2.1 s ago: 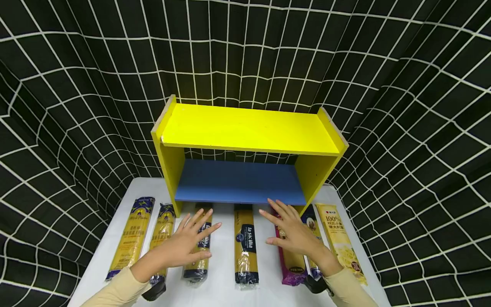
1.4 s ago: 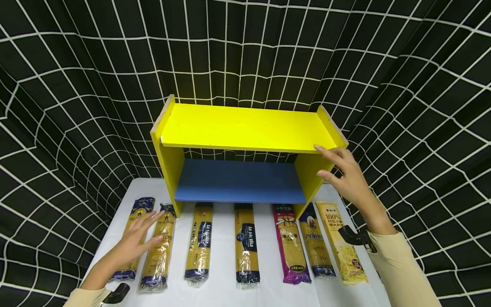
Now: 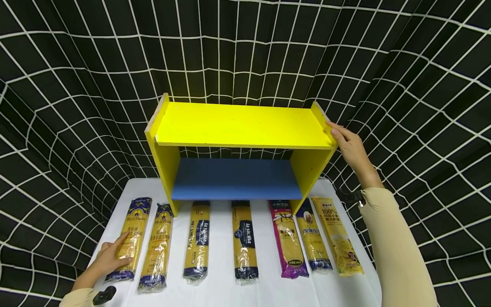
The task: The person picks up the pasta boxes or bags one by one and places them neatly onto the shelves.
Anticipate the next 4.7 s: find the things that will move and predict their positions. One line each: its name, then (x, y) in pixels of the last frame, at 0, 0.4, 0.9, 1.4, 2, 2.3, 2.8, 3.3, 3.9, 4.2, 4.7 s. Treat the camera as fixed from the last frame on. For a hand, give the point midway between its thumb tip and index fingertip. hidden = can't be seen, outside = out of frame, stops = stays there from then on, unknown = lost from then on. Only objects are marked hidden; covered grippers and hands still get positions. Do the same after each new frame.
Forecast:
yellow spaghetti bag with blue ends: (131, 237) (132, 235) (131, 236) (132, 235) (131, 222) (130, 209) (122, 176) (110, 143) (118, 124) (132, 115) (155, 116)
left hand: (134, 245) (134, 242) (133, 241) (138, 238) (136, 227) (135, 213) (125, 182) (112, 149) (120, 124) (132, 115) (158, 115)

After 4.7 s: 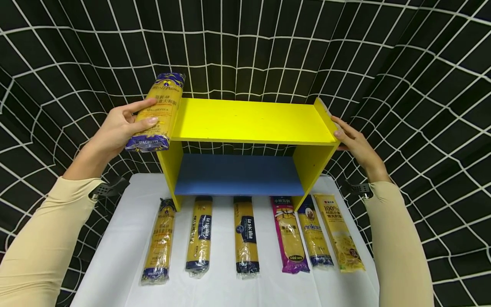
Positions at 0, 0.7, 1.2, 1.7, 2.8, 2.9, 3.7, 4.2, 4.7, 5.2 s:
yellow spaghetti bag with blue ends: (158, 111) (170, 125) (170, 127) (170, 128) (172, 128) (172, 129) (173, 126) stops
left hand: (161, 110) (172, 122) (175, 125) (173, 126) (165, 151) (165, 151) (167, 145) (169, 141) (167, 142) (139, 146)

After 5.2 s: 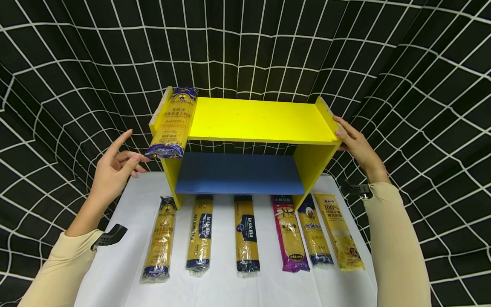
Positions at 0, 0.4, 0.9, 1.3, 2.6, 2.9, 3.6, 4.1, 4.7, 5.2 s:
left hand: (141, 145) (145, 172) (157, 206) (160, 219) (167, 228) (167, 227) (171, 226) stops

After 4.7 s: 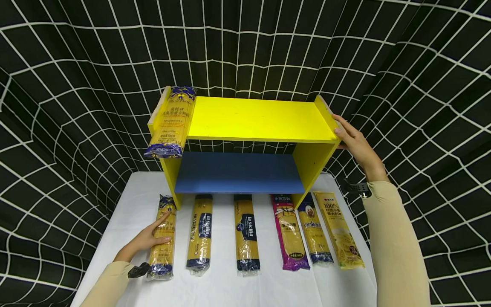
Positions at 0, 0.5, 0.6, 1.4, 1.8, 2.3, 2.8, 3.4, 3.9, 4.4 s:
clear-wrapped yellow spaghetti bag with blue band: (163, 236) (164, 237) (164, 236) (162, 236) (163, 234) (158, 225) (152, 212) (151, 196) (141, 175) (131, 162)
left hand: (174, 225) (174, 227) (174, 228) (171, 228) (171, 227) (164, 217) (155, 204) (152, 187) (142, 168) (131, 151)

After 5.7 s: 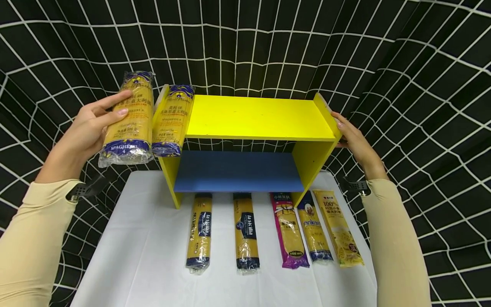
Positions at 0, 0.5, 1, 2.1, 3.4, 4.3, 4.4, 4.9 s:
clear-wrapped yellow spaghetti bag with blue band: (131, 118) (166, 107) (195, 103) (230, 118) (232, 123) (227, 124) stops
left hand: (133, 102) (169, 88) (201, 88) (237, 104) (243, 110) (234, 109) (235, 109) (240, 136)

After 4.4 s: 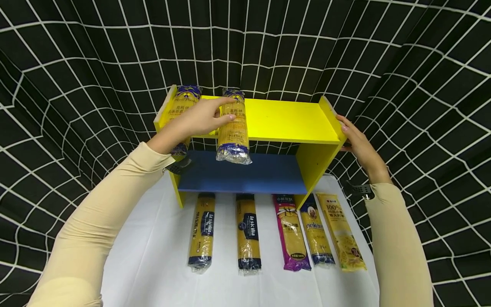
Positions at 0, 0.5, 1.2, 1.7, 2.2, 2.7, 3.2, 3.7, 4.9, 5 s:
left hand: (242, 110) (246, 137) (243, 149) (242, 148) (242, 146) (242, 142) (242, 143) (236, 166) (208, 224) (209, 224)

